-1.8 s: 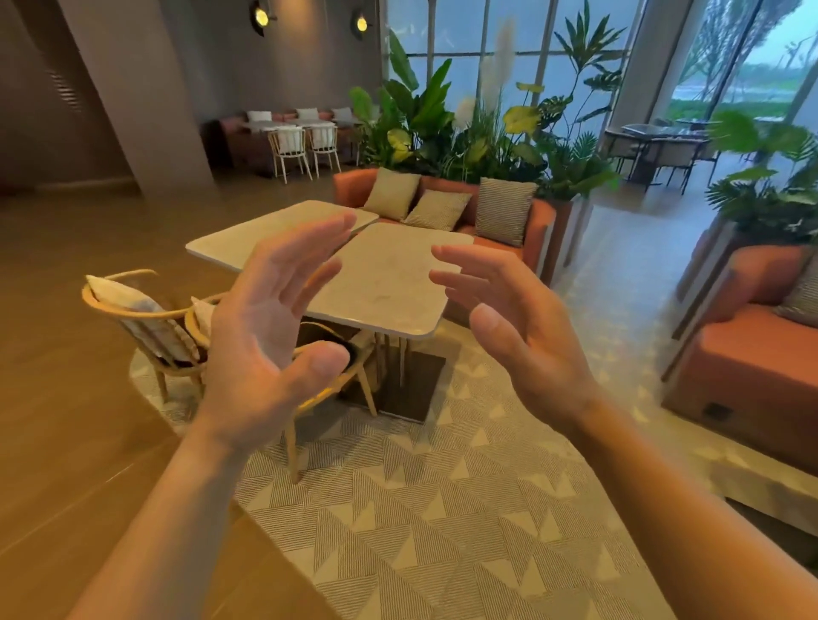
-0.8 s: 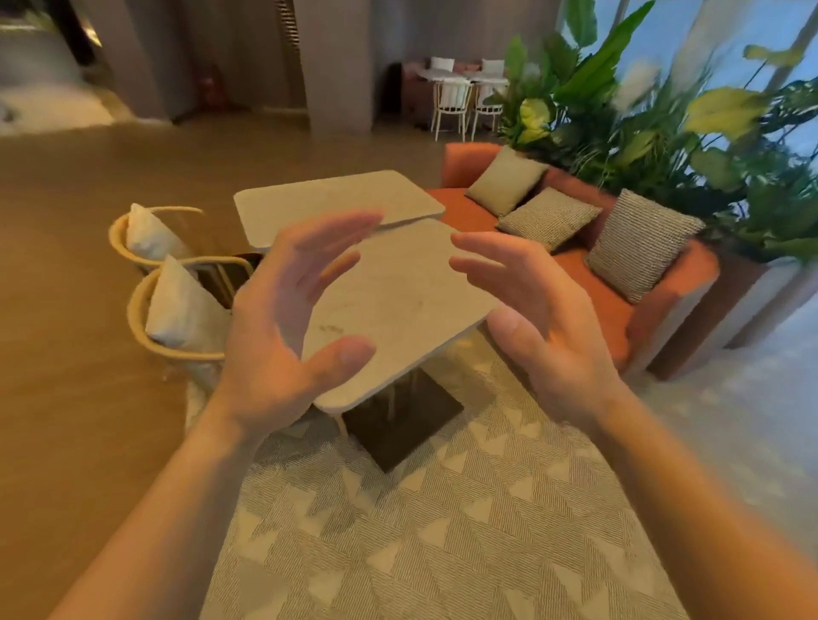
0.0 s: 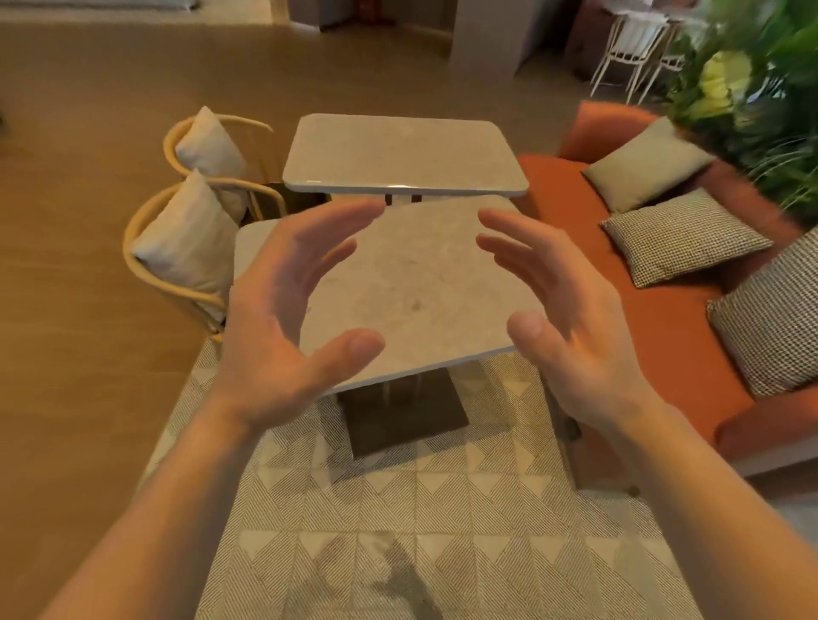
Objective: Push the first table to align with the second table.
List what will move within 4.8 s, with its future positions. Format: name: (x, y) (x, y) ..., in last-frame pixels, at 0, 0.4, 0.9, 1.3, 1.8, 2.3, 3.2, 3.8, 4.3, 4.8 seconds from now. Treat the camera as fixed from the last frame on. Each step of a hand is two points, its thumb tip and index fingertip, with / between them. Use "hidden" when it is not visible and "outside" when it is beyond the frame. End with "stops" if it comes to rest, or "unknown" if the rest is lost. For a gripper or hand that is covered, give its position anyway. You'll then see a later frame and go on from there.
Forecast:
grey marble-top pedestal table: (403, 275) (403, 275) (403, 275) (402, 275) (401, 273) (399, 264) (396, 255) (396, 251) (396, 248) (397, 244)
left hand: (385, 305)/(374, 205) (524, 360)/(480, 287) (434, 341)/(414, 305) (413, 361)/(389, 326) (420, 370)/(392, 325) (409, 357)/(386, 312) (392, 346)/(375, 302) (383, 338)/(369, 295) (379, 335)/(366, 292) (375, 330)/(364, 287)
right hand: (516, 290)/(486, 214) (577, 336)/(530, 272) (446, 340)/(449, 298) (423, 360)/(421, 326) (425, 367)/(420, 321) (415, 354)/(412, 310) (398, 344)/(400, 301) (389, 337)/(394, 295) (385, 334)/(392, 293) (379, 329)/(388, 288)

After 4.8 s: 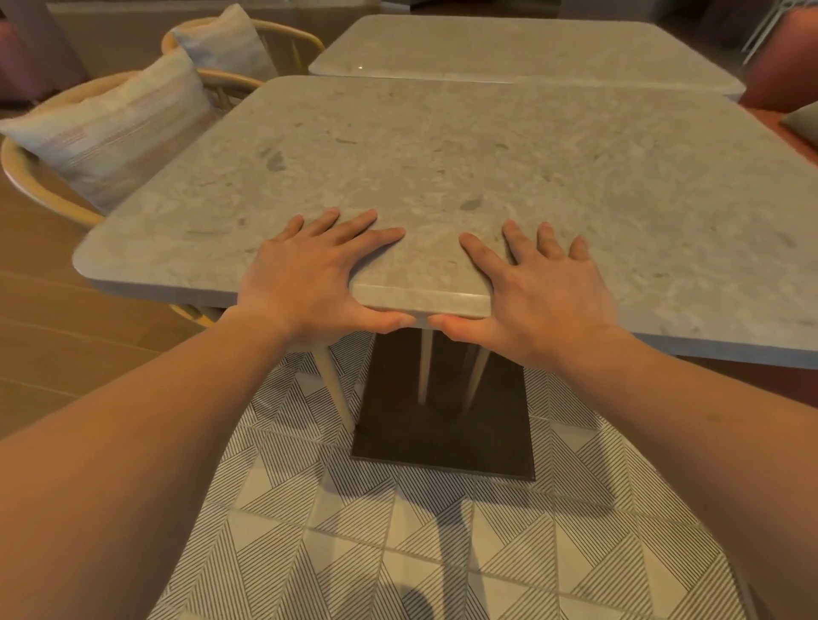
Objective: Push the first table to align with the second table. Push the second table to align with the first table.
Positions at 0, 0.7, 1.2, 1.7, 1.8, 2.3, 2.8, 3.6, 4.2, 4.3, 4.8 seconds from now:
grey marble-top pedestal table: (483, 169) (482, 175) (480, 190) (480, 190) (480, 190) (480, 190) (480, 190) (480, 190) (480, 190) (480, 190) (493, 184)
left hand: (418, 315)/(405, 214) (413, 317)/(401, 225) outside unknown
right hand: (429, 317)/(462, 227) (432, 312)/(468, 233) outside unknown

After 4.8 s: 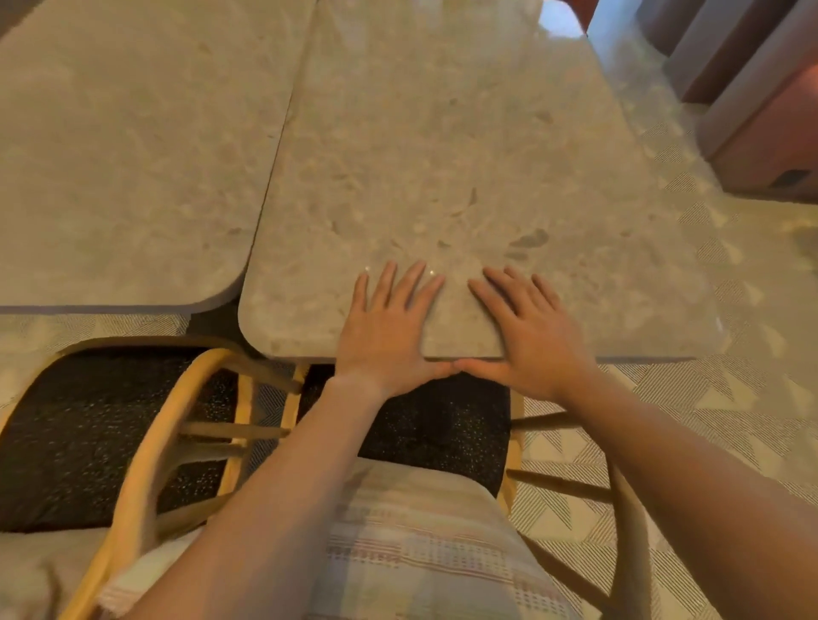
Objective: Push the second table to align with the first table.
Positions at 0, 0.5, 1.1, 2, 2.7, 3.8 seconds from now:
grey marble-top pedestal table: (460, 128) (464, 145) (469, 142) (476, 143) stops
left hand: (468, 359)/(437, 266) (476, 361)/(442, 262) (470, 342)/(440, 249) (468, 334)/(439, 241) (467, 326)/(438, 235) (463, 313)/(437, 226)
right hand: (454, 362)/(474, 289) (464, 358)/(475, 275) (461, 340)/(474, 261) (459, 330)/(474, 252) (458, 321)/(473, 247) (457, 309)/(472, 238)

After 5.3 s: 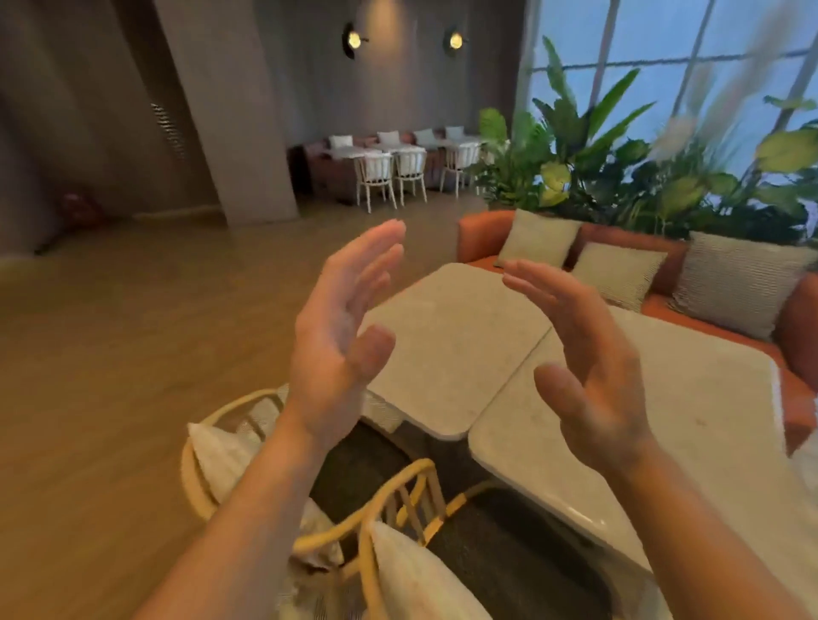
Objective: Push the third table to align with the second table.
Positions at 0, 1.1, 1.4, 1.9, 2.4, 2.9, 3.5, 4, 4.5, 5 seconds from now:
left hand: (399, 307)/(400, 220) outside outside outside (85, 134)/(92, 125) (168, 125)/(171, 119) (244, 117)/(246, 113) (275, 111)/(274, 108) (290, 107)/(290, 105) (305, 106)/(304, 104)
right hand: (530, 337)/(512, 260) outside outside outside/(15, 147) (122, 138)/(137, 131) (194, 127)/(202, 121) (260, 118)/(265, 113) (291, 113)/(293, 110) (302, 110)/(304, 107) (316, 108)/(318, 106)

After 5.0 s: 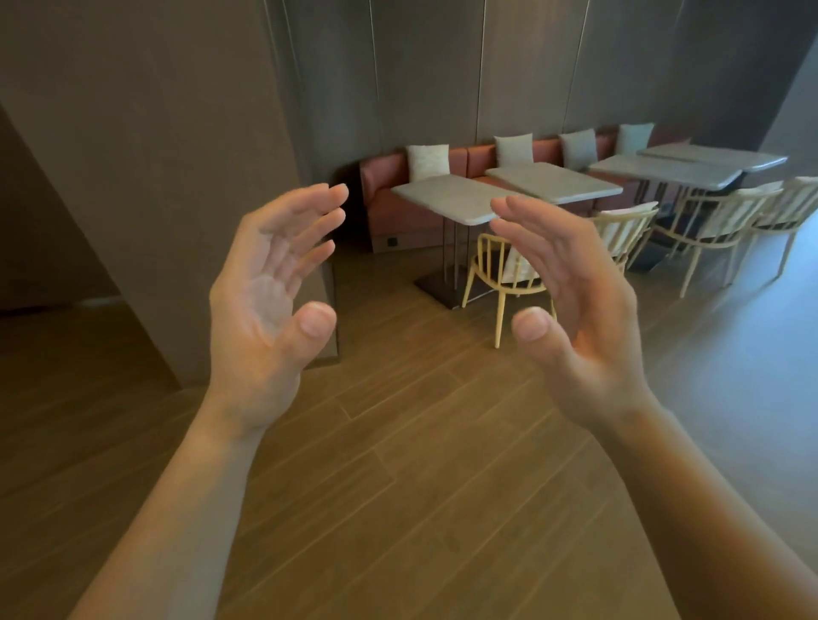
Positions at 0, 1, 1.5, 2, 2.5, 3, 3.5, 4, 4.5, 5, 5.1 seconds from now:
left hand: (328, 282)/(328, 190) (377, 121)/(379, 109) (380, 109)/(381, 100) (388, 110)/(393, 104) (413, 151)/(416, 147) (425, 193)/(431, 187) (424, 203)/(434, 196) stops
right hand: (516, 286)/(510, 203) (413, 125)/(424, 113) (404, 113)/(414, 107) (405, 117)/(419, 113) (424, 153)/(438, 152) (432, 195)/(445, 191) (430, 201)/(446, 201) stops

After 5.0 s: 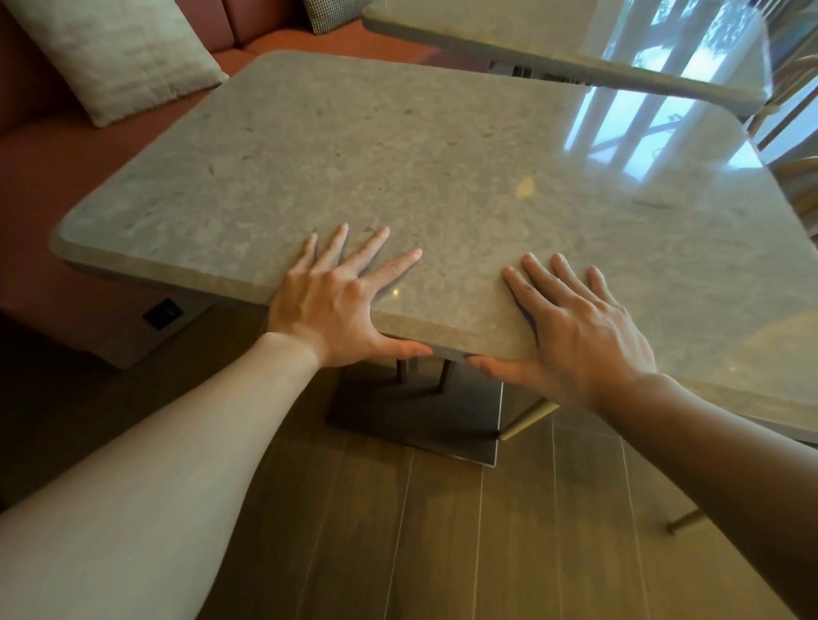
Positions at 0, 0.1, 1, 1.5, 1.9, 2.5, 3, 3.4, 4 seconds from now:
grey marble-top pedestal table: (454, 198) (454, 197) (457, 190) (452, 179) (451, 178) (446, 169) (450, 165) stops
left hand: (431, 346)/(419, 244) (432, 345)/(420, 244) (427, 325)/(414, 231) (422, 300)/(411, 215) (417, 299)/(408, 214) (404, 284)/(399, 203) (396, 276)/(392, 197) (392, 270)/(389, 195) (385, 262)/(383, 189)
right hand: (473, 361)/(508, 265) (471, 361)/(508, 266) (461, 337)/(499, 250) (453, 313)/(495, 235) (450, 310)/(493, 232) (433, 295)/(480, 223) (423, 285)/(473, 217) (418, 282)/(469, 215) (410, 275)/(463, 209)

